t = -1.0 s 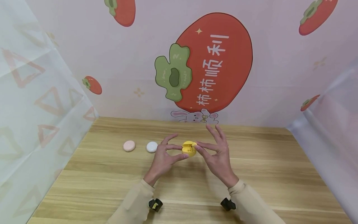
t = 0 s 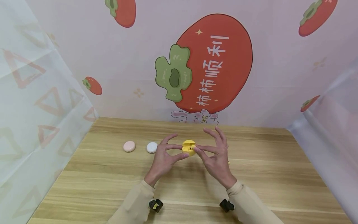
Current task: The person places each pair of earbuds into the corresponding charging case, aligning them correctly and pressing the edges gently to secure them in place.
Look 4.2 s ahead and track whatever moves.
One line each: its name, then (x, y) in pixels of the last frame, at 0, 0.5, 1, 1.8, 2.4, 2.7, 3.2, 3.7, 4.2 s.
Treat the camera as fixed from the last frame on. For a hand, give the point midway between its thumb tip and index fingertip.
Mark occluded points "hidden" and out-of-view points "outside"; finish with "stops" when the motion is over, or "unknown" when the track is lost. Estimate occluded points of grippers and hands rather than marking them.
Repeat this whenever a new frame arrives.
yellow earbud: hidden hidden hidden (225, 162) (225, 163) (225, 163) (223, 158) (213, 153) (205, 151)
right hand: (195, 149) (196, 150) (202, 147) (222, 154) (229, 163) (229, 165) (227, 161) (217, 155) (208, 153)

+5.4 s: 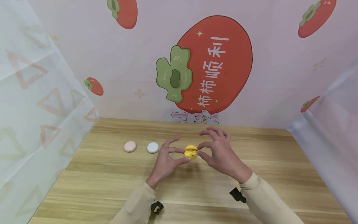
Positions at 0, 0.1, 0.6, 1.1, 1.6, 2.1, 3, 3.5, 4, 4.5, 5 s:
yellow earbud: (196, 151) (196, 151) (194, 151) (191, 151) (190, 151) (188, 152) (188, 152) (187, 151) (188, 153) stops
right hand: (198, 154) (198, 154) (197, 155) (194, 154) (192, 155) (190, 155) (193, 154) (201, 150) (200, 148) (198, 150) (197, 153)

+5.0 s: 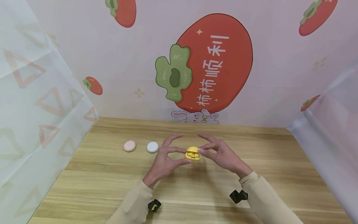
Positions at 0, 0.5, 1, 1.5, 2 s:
yellow charging case: (192, 154) (193, 154) (192, 154) (188, 152) (184, 149)
left hand: (190, 158) (190, 158) (190, 157) (186, 154) (182, 151)
right hand: (197, 153) (197, 155) (197, 155) (202, 153) (209, 154)

